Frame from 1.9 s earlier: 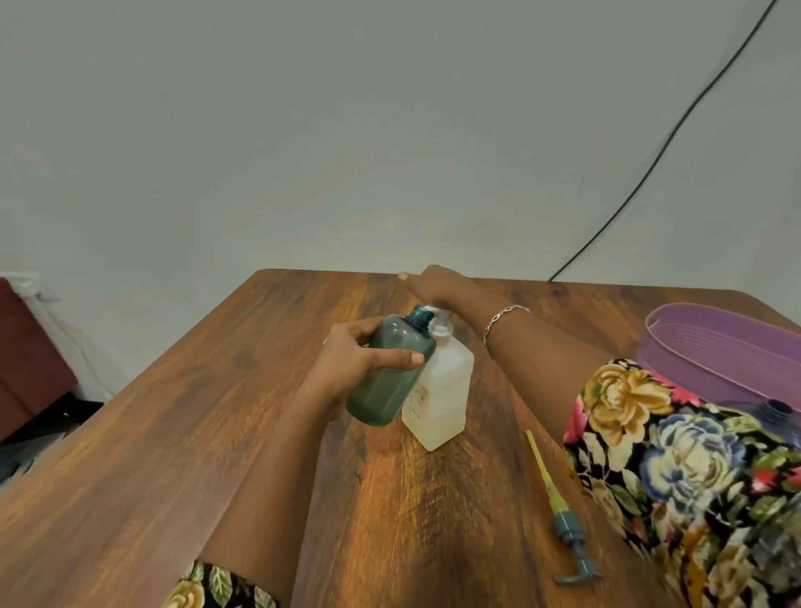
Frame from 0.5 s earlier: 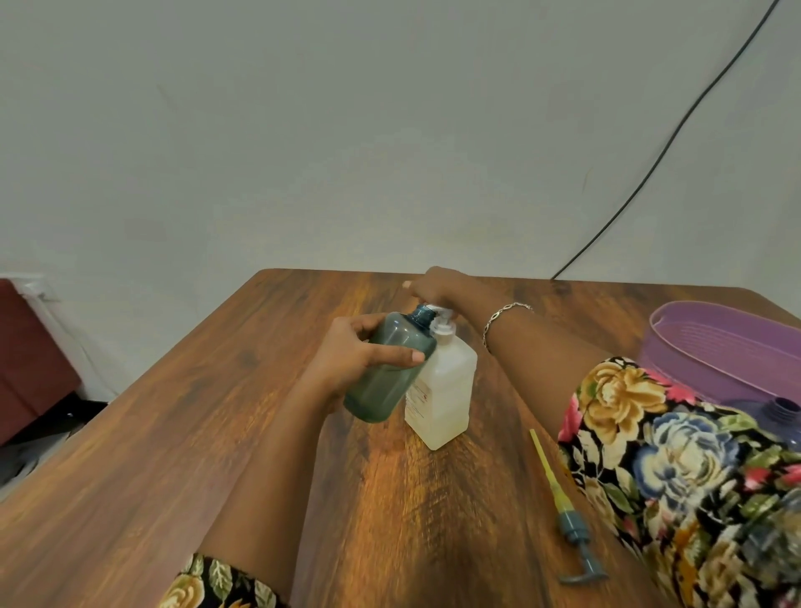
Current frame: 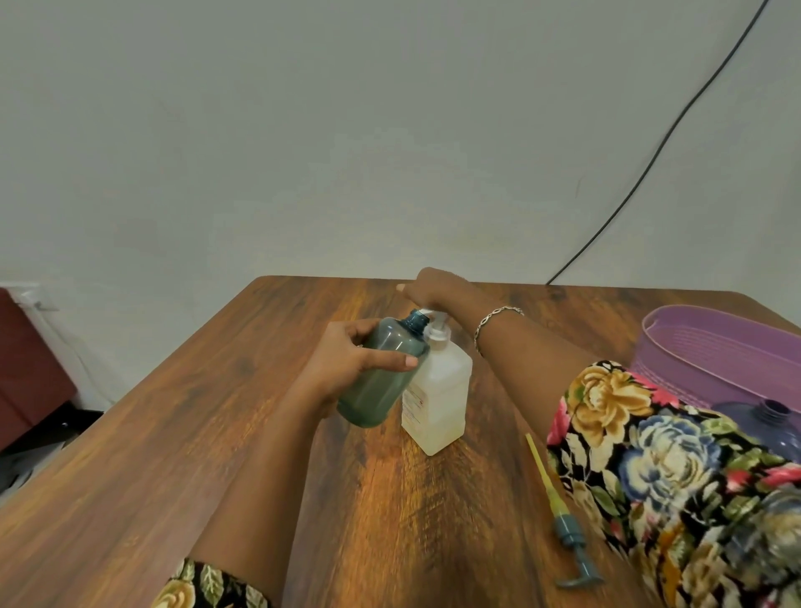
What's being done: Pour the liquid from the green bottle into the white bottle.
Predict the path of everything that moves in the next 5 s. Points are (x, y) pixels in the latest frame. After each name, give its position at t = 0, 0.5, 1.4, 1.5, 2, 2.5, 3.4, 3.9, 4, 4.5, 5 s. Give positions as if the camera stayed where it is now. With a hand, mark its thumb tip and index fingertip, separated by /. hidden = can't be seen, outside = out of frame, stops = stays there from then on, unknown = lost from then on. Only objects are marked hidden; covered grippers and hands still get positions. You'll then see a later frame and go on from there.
right hand: (400, 287)/(420, 310) (403, 288)/(422, 309) (404, 298)/(420, 311) (406, 302)/(421, 315) (417, 302)/(423, 318) (412, 288)/(419, 301) (410, 290)/(422, 313) (412, 293)/(421, 311) stops

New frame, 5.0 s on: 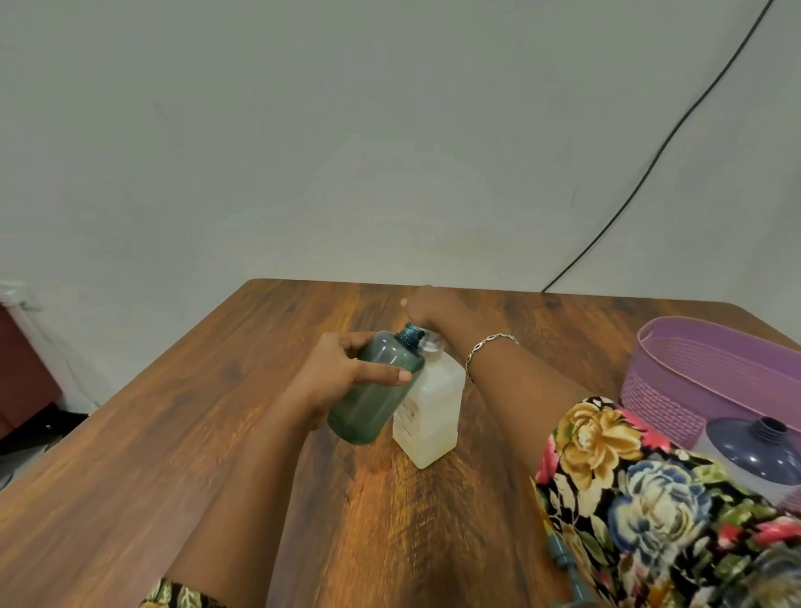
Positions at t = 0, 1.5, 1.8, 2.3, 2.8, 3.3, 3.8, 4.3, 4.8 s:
right hand: (407, 304)/(416, 322) (405, 297)/(425, 288) (400, 285)/(423, 282) (397, 286)/(413, 290) (401, 295)/(419, 294) (405, 298)/(416, 307) (401, 288)/(410, 297) (413, 288)/(407, 291) (411, 294)/(410, 301)

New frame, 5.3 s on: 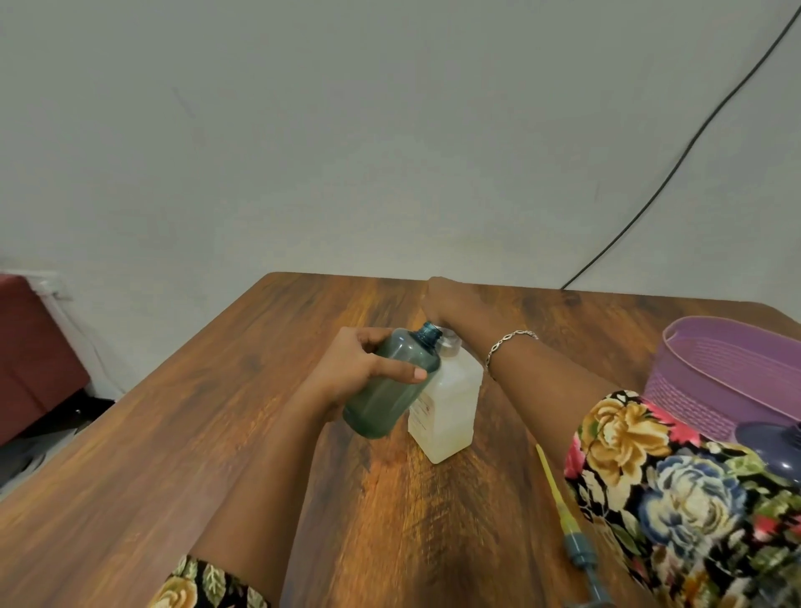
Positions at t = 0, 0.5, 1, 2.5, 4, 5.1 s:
right hand: (430, 300)/(431, 312) (423, 296)/(427, 307) (415, 286)/(427, 302) (429, 301)/(424, 302) (435, 296)/(427, 299) (437, 298)/(425, 295)

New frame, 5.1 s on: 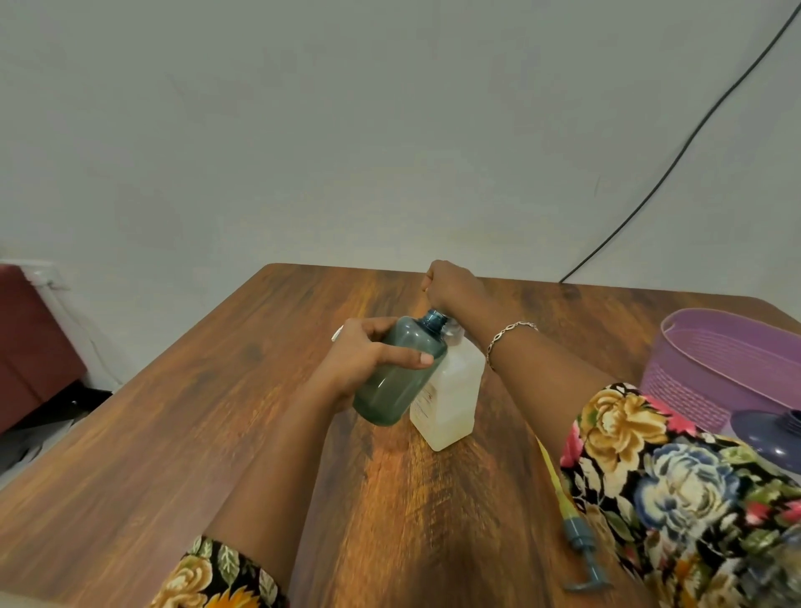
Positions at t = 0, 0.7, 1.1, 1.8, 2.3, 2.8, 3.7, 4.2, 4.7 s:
right hand: (438, 288)/(426, 285) (436, 287)/(431, 292) (435, 284)/(431, 291) (437, 293)/(438, 303) (430, 295)/(431, 300) (439, 292)/(435, 298) (419, 286)/(429, 294) (440, 298)/(438, 309) (431, 294)/(435, 309)

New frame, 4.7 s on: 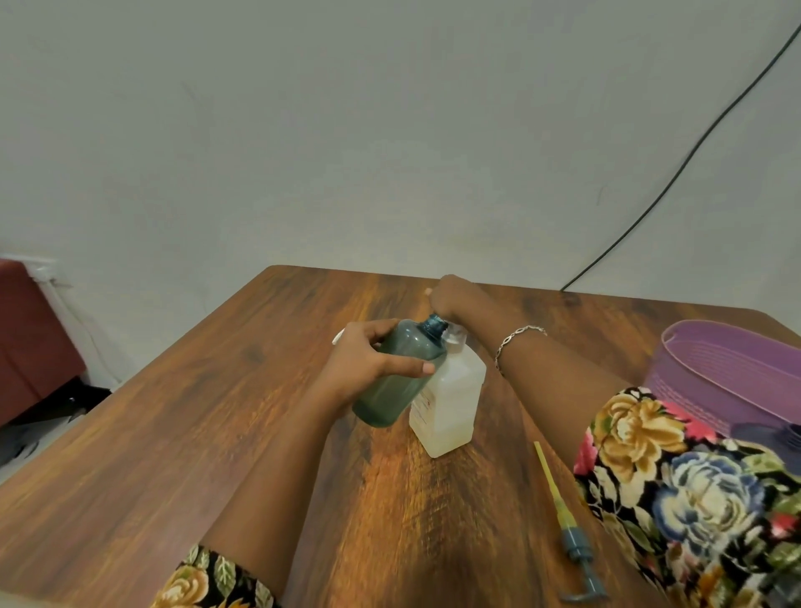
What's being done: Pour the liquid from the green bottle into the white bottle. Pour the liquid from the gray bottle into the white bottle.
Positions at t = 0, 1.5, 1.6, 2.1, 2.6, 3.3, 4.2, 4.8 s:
green translucent bottle: (398, 372) (398, 373) (399, 372) (400, 373) (397, 372) (400, 374) (387, 351) (346, 372)
left hand: (433, 365)/(426, 329) (432, 367)/(425, 326) (433, 367)/(426, 329) (433, 367)/(426, 327) (430, 369)/(422, 333) (435, 371)/(418, 324) (411, 357)/(391, 304) (363, 379)/(348, 327)
right hand: (436, 299)/(439, 314) (437, 306)/(434, 318) (439, 299)/(437, 304) (440, 307)/(443, 318) (436, 307)/(437, 315) (418, 270)/(428, 313) (430, 233)/(418, 222) (335, 410)/(349, 327)

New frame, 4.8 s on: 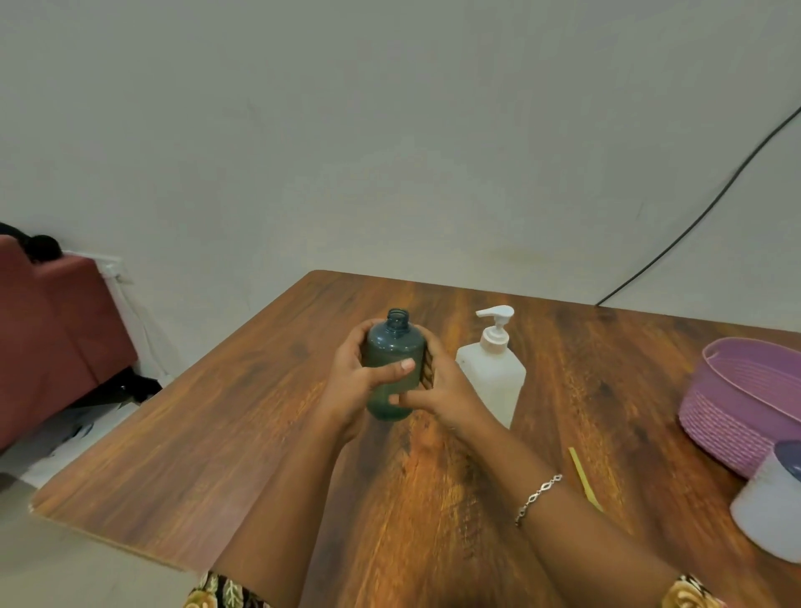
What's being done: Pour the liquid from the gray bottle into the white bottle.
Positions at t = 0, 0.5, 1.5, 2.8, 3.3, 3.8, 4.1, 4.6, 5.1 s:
green translucent bottle: (394, 366) (375, 387) (375, 395) stops
gray bottle with purple top: (773, 501) (773, 501) (773, 501) (773, 501) (777, 489) (684, 444) (588, 427) (539, 456) (537, 456)
left hand: (414, 370)/(398, 325) (390, 390)/(376, 349) (389, 390)/(336, 339) outside outside (720, 438)/(706, 402) (550, 400)/(541, 380) (495, 384)/(447, 336) (506, 385)/(469, 345)
right hand: (385, 399)/(399, 325) (356, 401)/(382, 346) (363, 419)/(385, 356) outside (773, 488)/outside (672, 463)/(753, 442) (572, 451)/(643, 412) (515, 479)/(573, 439) (510, 480)/(571, 438)

